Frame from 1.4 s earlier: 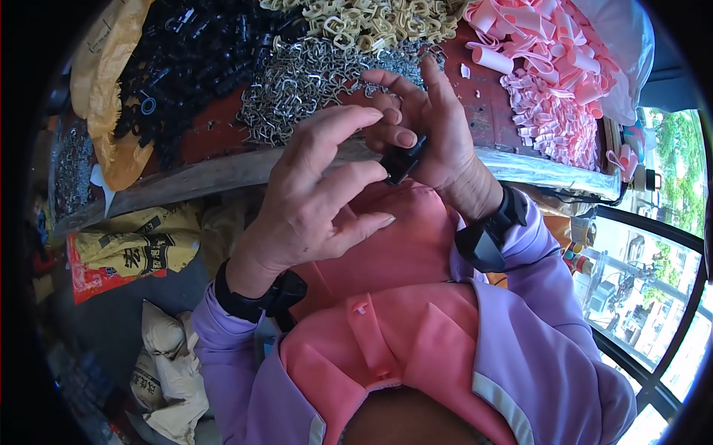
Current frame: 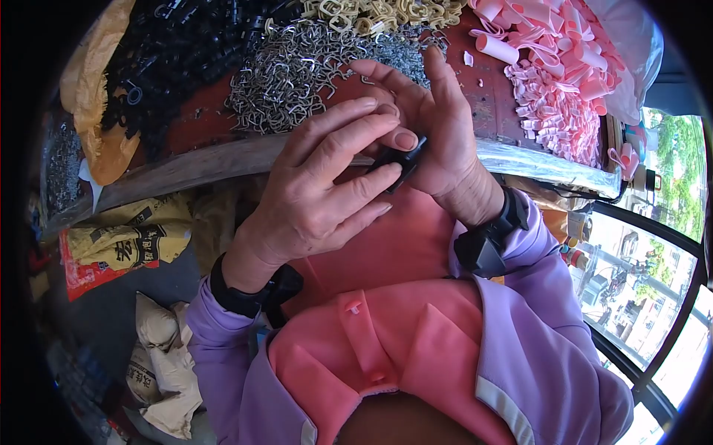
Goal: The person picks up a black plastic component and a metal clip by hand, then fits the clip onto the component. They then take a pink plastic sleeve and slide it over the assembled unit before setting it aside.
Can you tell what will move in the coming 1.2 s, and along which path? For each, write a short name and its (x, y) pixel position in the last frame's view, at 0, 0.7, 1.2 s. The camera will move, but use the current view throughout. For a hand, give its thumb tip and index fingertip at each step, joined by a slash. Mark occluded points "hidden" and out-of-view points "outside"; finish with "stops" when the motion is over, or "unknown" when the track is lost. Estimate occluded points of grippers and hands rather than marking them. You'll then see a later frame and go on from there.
black plastic component: (399, 162) (388, 118) (367, 102)
left hand: (377, 199)/(386, 162) (379, 139)/(379, 109) (367, 117)/(364, 90)
right hand: (441, 46)/(354, 64) (483, 52)/(438, 46) (500, 82)/(475, 63)

